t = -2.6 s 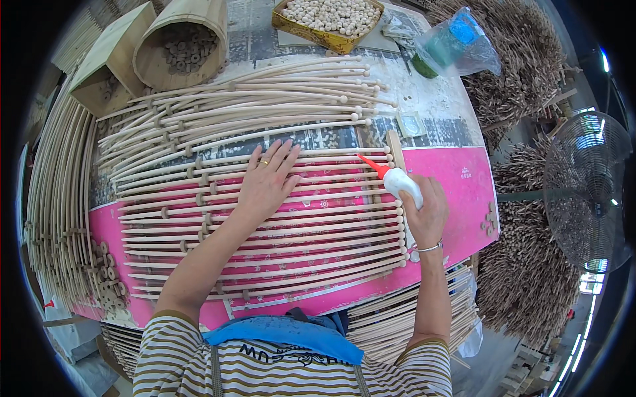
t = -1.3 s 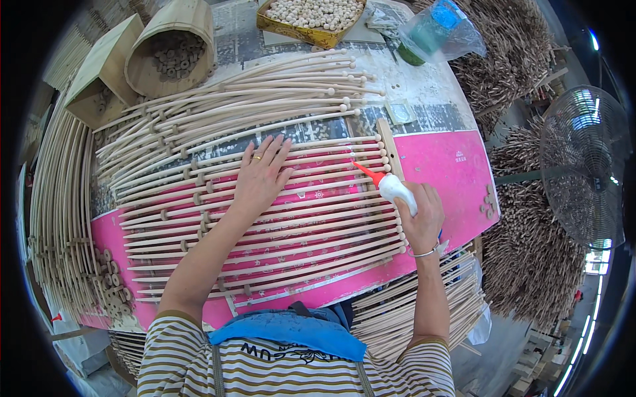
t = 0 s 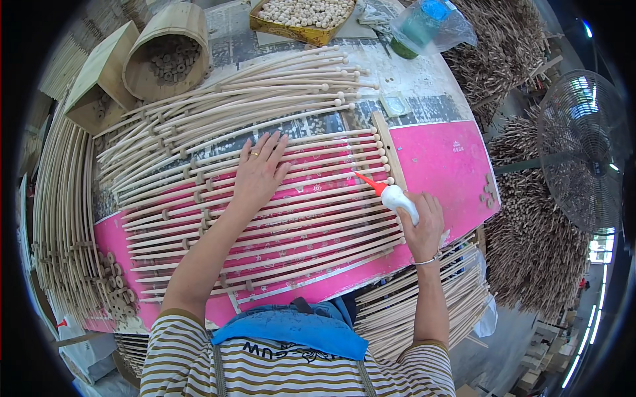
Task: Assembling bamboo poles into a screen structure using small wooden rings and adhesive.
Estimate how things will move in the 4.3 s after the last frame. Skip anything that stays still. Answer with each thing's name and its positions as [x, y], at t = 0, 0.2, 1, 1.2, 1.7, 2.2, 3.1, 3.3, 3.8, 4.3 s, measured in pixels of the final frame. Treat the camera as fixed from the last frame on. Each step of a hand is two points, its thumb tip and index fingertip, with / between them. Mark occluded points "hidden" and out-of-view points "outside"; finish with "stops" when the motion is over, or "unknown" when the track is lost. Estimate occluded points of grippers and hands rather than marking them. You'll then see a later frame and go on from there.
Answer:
white glue bottle with red nozzle: [396, 200] [398, 202] [399, 216] [402, 219] [403, 228] [401, 234] [405, 248] [404, 249] [405, 258] [408, 267]
right hand: [403, 210]/[409, 197] [404, 211]/[411, 199] [404, 225]/[411, 213] [406, 230]/[415, 217] [406, 238]/[415, 226] [404, 243]/[413, 231] [408, 259]/[417, 246] [406, 261]/[415, 248] [407, 270]/[417, 257] [410, 277]/[421, 266]

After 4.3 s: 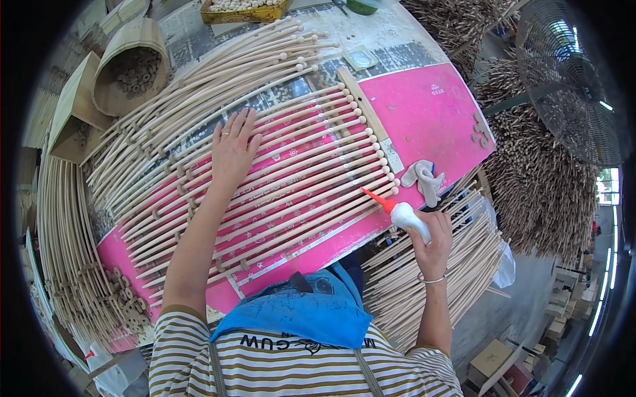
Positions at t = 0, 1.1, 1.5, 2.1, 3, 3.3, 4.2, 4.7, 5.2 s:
white glue bottle with red nozzle: [405, 217] [411, 229] [409, 227] [408, 235] [410, 83] [401, 70] [397, 86] stops
bamboo pole with ball tip: [274, 251] [274, 251] [274, 251] [274, 251] [274, 251] [274, 251] [282, 237] [288, 228] [292, 202]
right hand: [410, 229]/[418, 214] [413, 240]/[422, 227] [410, 239]/[420, 227] [409, 246]/[419, 233] [403, 88]/[409, 76] [401, 78]/[412, 66] [280, 268]/[275, 259] [261, 272]/[256, 256] [258, 254]/[254, 241]

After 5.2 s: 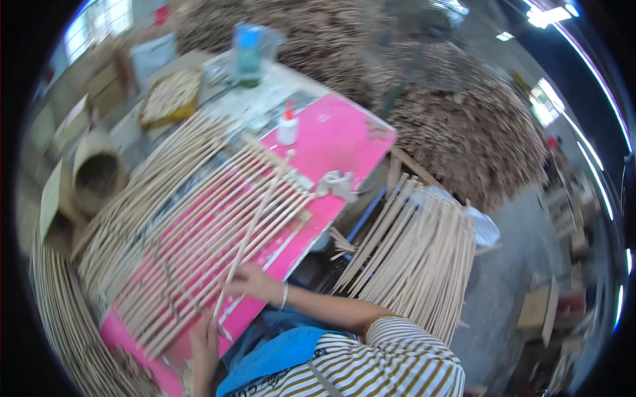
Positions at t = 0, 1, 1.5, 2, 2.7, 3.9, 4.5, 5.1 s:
bamboo pole with ball tip: [243, 248] [251, 290] [254, 295] [254, 294] [250, 286] stops
bamboo pole with ball tip: [235, 271] [235, 271] [235, 271] [235, 271] [235, 271] [241, 283] [243, 291] [254, 292]
small wooden ring: hidden [275, 231] [290, 231] [297, 227] [298, 215] stops
small wooden ring: [198, 308] [198, 308] [198, 308] [198, 308] hidden [231, 296] [274, 250] [297, 248]
left hand: [214, 321]/[218, 311] [211, 353]/[211, 349] [216, 344]/[213, 339] [220, 331]/[216, 324] [214, 298]/[212, 290] [235, 303]/[229, 298] [232, 312]/[229, 299] [245, 305]/[243, 293]
right hand: [225, 288]/[220, 282] [276, 232]/[272, 227] [297, 230]/[287, 230] [302, 228]/[301, 234] [314, 227]/[315, 227] [236, 296]/[228, 287] [272, 251]/[268, 245] [298, 247]/[296, 247]

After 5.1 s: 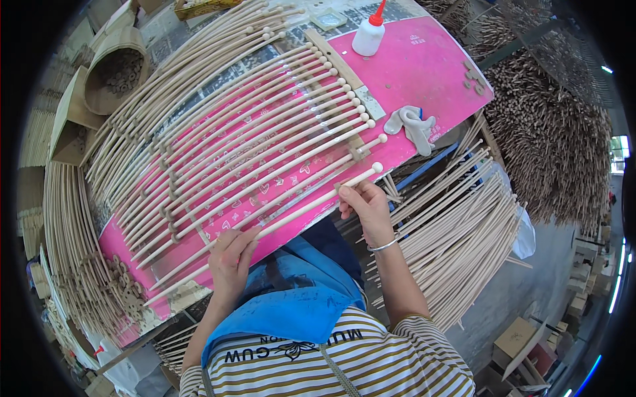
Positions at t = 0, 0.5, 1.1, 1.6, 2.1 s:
bamboo pole with ball tip: [269, 229] [280, 214] [280, 211] [277, 207] [271, 210]
small wooden ring: [339, 189] [362, 166] [356, 164] [356, 159] [357, 157]
left hand: [254, 242]/[255, 229] [280, 221]/[283, 205] [274, 219]/[279, 202] [268, 213]/[272, 194] [218, 206]/[221, 191]
right hand: [341, 189]/[337, 187] [368, 170]/[375, 171] [361, 175]/[363, 162] [361, 166]/[363, 155] [344, 182]/[346, 170]

